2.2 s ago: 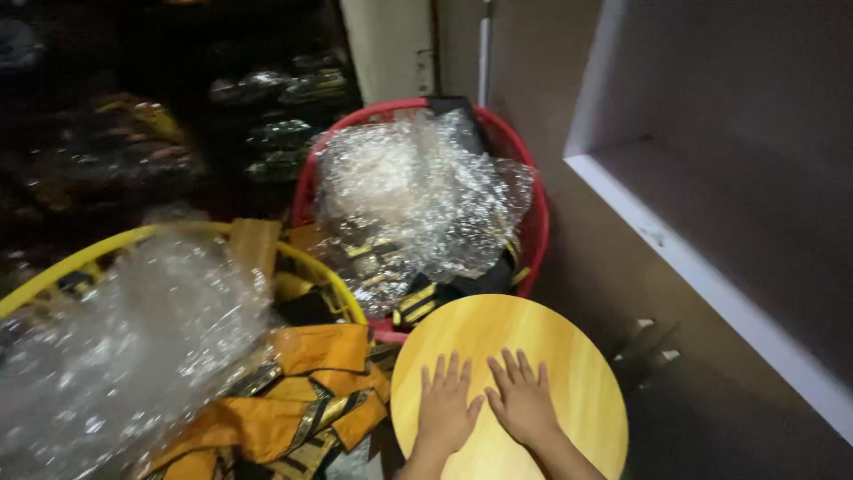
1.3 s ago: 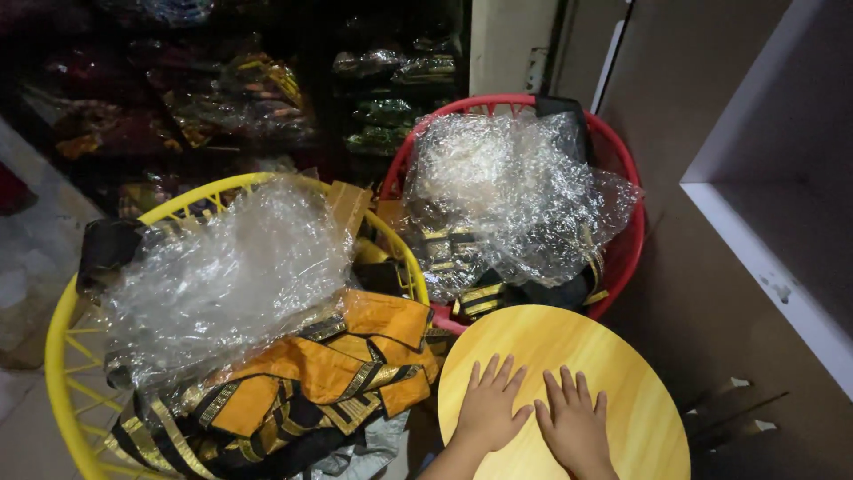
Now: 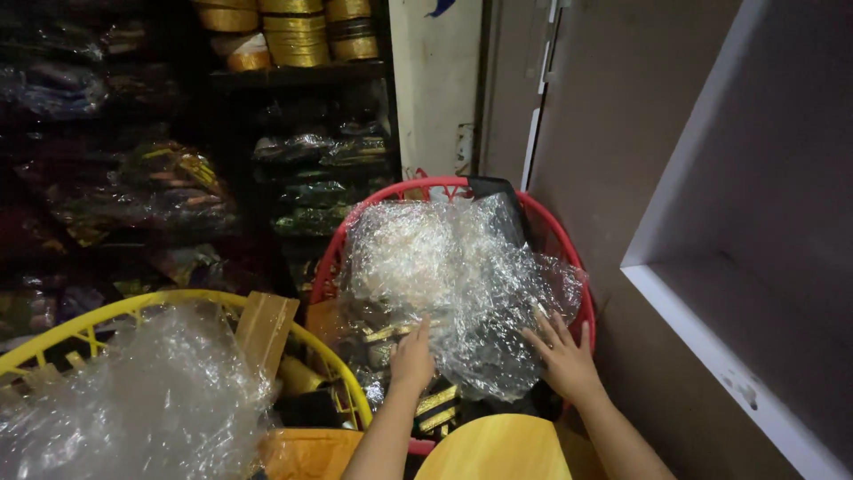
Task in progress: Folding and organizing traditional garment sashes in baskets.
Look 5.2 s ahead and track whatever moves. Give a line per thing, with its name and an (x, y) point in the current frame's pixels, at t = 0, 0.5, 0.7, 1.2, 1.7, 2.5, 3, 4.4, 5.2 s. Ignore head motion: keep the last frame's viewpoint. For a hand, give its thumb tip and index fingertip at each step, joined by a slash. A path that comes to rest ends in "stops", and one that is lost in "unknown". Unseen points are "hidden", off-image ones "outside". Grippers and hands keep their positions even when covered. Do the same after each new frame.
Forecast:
clear plastic bag: (504, 327) (524, 384) (521, 443) outside outside outside outside (471, 415) (471, 415)
bunch of clear plastic bags: (420, 253) (420, 253) (420, 253) (420, 253) (420, 253) (420, 253) (420, 253) (428, 241) (430, 236)
left hand: (428, 356)/(423, 315) (423, 365)/(425, 359) (437, 406)/(438, 397) (455, 394)/(455, 413) (420, 382)/(423, 381) (443, 380)/(432, 369) (507, 479)/(471, 424) (369, 292)/(345, 273) (307, 249)/(311, 246)
right hand: (547, 365)/(524, 327) (550, 457)/(547, 411) outside (614, 439)/(625, 435) (649, 449)/(639, 461) outside outside/(575, 455) (482, 294)/(490, 295) (484, 279)/(487, 279)

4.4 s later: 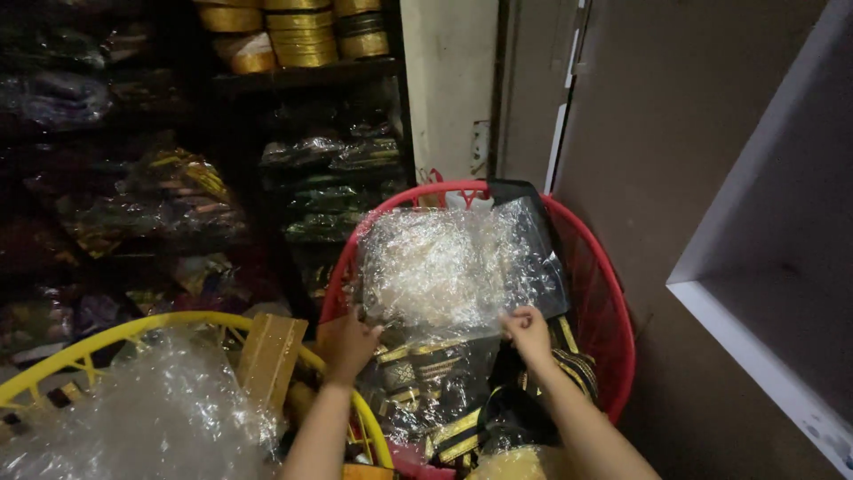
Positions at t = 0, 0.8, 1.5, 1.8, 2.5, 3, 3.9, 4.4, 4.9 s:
bunch of clear plastic bags: (446, 269) (451, 267) (486, 318) (535, 435) outside outside outside outside outside
left hand: (379, 326)/(351, 304) (307, 288)/(312, 281) (241, 281)/(278, 264) (306, 321)/(344, 291) (443, 479)/(450, 456) (425, 453)/(432, 451) outside/(453, 457) outside outside
right hand: (504, 320)/(512, 321) (505, 303)/(508, 303) (594, 311)/(594, 311) (639, 355)/(625, 357) (613, 449)/(613, 424) (749, 477)/(733, 425) outside outside/(667, 462) outside/(631, 474)

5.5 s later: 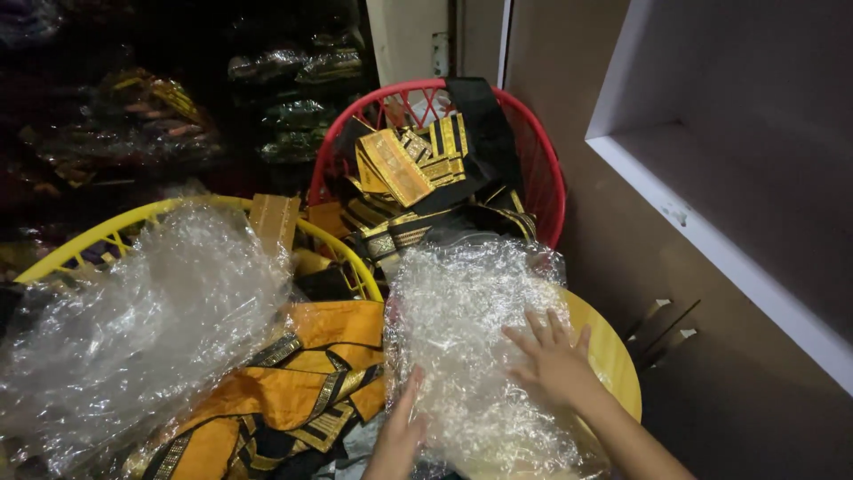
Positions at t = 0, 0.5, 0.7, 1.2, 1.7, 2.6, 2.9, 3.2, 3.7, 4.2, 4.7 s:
bunch of clear plastic bags: (477, 353) (475, 353) (451, 352) (467, 358) (467, 330) (476, 345) (467, 351) (461, 339) (488, 335) (477, 314) (469, 328)
left hand: (418, 410)/(415, 367) (423, 341)/(408, 322) (380, 348)/(369, 327) (404, 362)/(389, 341) (417, 341)/(381, 327) (424, 353)/(373, 343) (406, 358)/(386, 346) (400, 366)/(390, 349) (430, 331)/(370, 305) (490, 348)/(448, 298) (474, 361)/(433, 314)
right hand: (506, 371)/(507, 329) (552, 317)/(567, 291) (550, 315)/(544, 313) (541, 360)/(531, 353) (542, 299)/(530, 296) (534, 326)/(533, 320) (510, 347)/(506, 327) (516, 310)/(510, 290) (585, 275)/(571, 290) (493, 327)/(501, 281) (485, 347)/(496, 305)

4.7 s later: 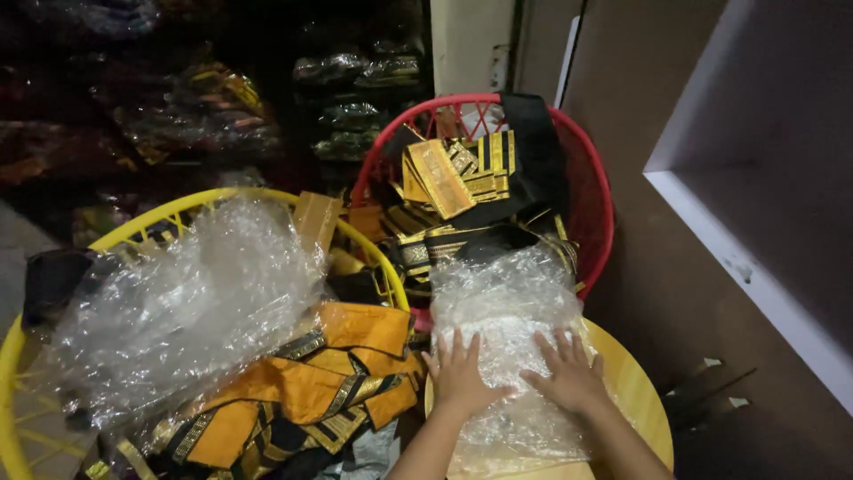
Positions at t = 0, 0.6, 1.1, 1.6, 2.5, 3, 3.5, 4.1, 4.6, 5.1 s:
bunch of clear plastic bags: (513, 357) (507, 349) (502, 354) (509, 364) (423, 427) (423, 427) (423, 427) hidden hidden hidden
clear plastic bag: hidden hidden hidden hidden (180, 310) (160, 285) (324, 229) (512, 364) (511, 376) (510, 371)
left hand: (511, 390)/(474, 334) (533, 433)/(532, 387) (500, 352)/(475, 313) (485, 351)/(457, 312) (250, 352)/(254, 316) (175, 310)/(198, 277) (214, 292)/(234, 269) (432, 279)/(440, 274) (437, 380)/(421, 342) (470, 419)/(440, 406)
right hand: (523, 377)/(540, 334) (478, 303)/(478, 272) (503, 328)/(504, 301) (540, 382)/(547, 346) (326, 377)/(310, 314) (344, 350)/(350, 281) (466, 293)/(493, 216) (600, 365)/(608, 351) (582, 411)/(608, 393) (601, 379)/(621, 348)

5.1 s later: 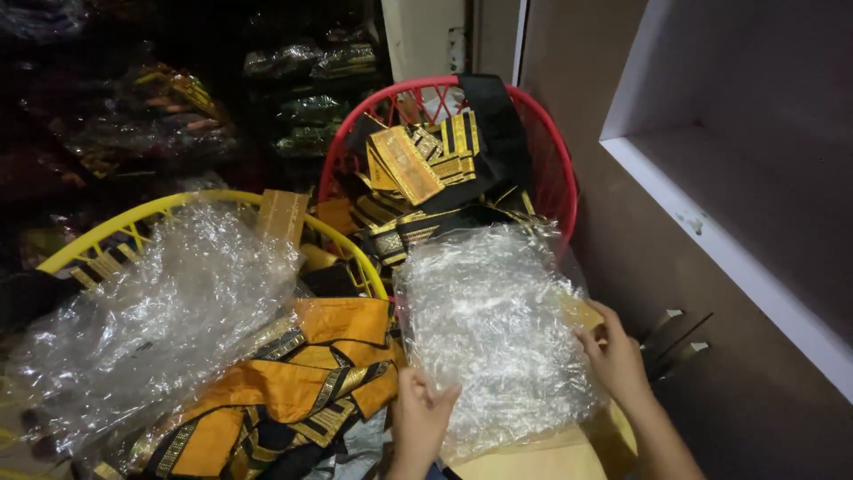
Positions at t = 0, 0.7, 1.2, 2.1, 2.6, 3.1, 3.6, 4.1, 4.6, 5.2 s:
clear plastic bag: (493, 336) (490, 344) (466, 331) (466, 331) hidden hidden hidden hidden hidden hidden
clear plastic bag: hidden hidden hidden (47, 327) (183, 329) (406, 351) (431, 358) (388, 367) stops
clear plastic bag: hidden hidden hidden hidden hidden hidden hidden hidden (133, 346) (107, 341)
left hand: (461, 388)/(432, 381) (482, 350)/(453, 309) (407, 353)/(376, 303) (180, 347)/(186, 308) (412, 295)/(439, 278) (445, 370)/(413, 335) (482, 392)/(443, 342) (344, 374)/(312, 332) (145, 399)/(151, 381) (331, 342)/(350, 300)
right hand: (578, 335)/(594, 305) (483, 331)/(485, 296) (478, 342)/(474, 281) (272, 328)/(275, 275) (457, 270)/(460, 207) (479, 333)/(477, 297) (475, 361)/(481, 325) (494, 318)/(486, 278) (369, 363)/(350, 316) (457, 259)/(454, 230)

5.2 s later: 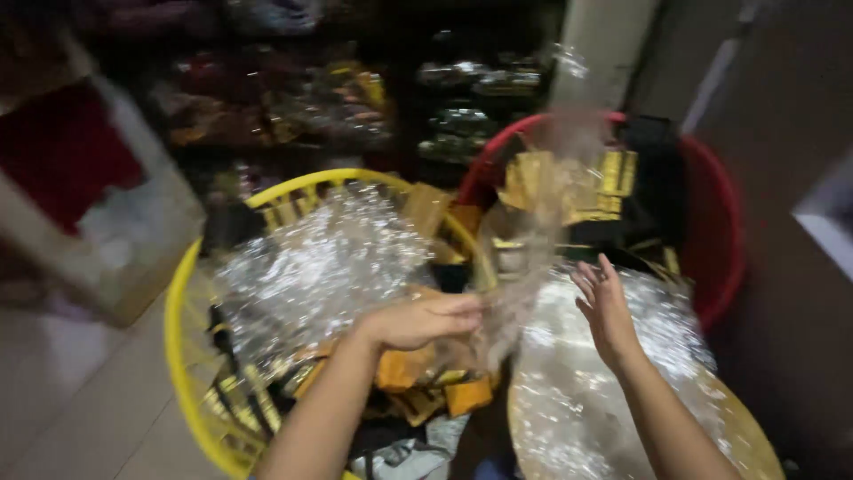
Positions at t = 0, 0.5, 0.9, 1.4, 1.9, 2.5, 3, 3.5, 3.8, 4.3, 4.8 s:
clear plastic bag: (533, 240) (751, 321) (664, 362) (585, 366) (560, 373) (560, 373) (560, 373) (560, 373) (560, 373) hidden hidden
clear plastic bag: hidden hidden hidden hidden hidden (332, 269) (330, 279) (550, 230) (568, 193) (609, 356) (600, 376)
left hand: (475, 321)/(495, 290) (556, 331)/(587, 306) (537, 371)/(511, 320) (586, 408)/(551, 344) (447, 343)/(439, 296) (312, 315)/(319, 297) (345, 307)/(313, 248) (432, 261)/(439, 249) (513, 294)/(523, 291) (554, 387)/(535, 336) (537, 410)/(519, 337)
right hand: (598, 284)/(595, 256) (698, 326)/(712, 311) (674, 370)/(690, 332) (572, 376)/(582, 337) (597, 363)/(592, 324) (447, 362)/(439, 327) (444, 322)/(444, 294) (511, 282)/(536, 228) (635, 264)/(653, 240) (697, 313)/(690, 324) (678, 414)/(690, 362)

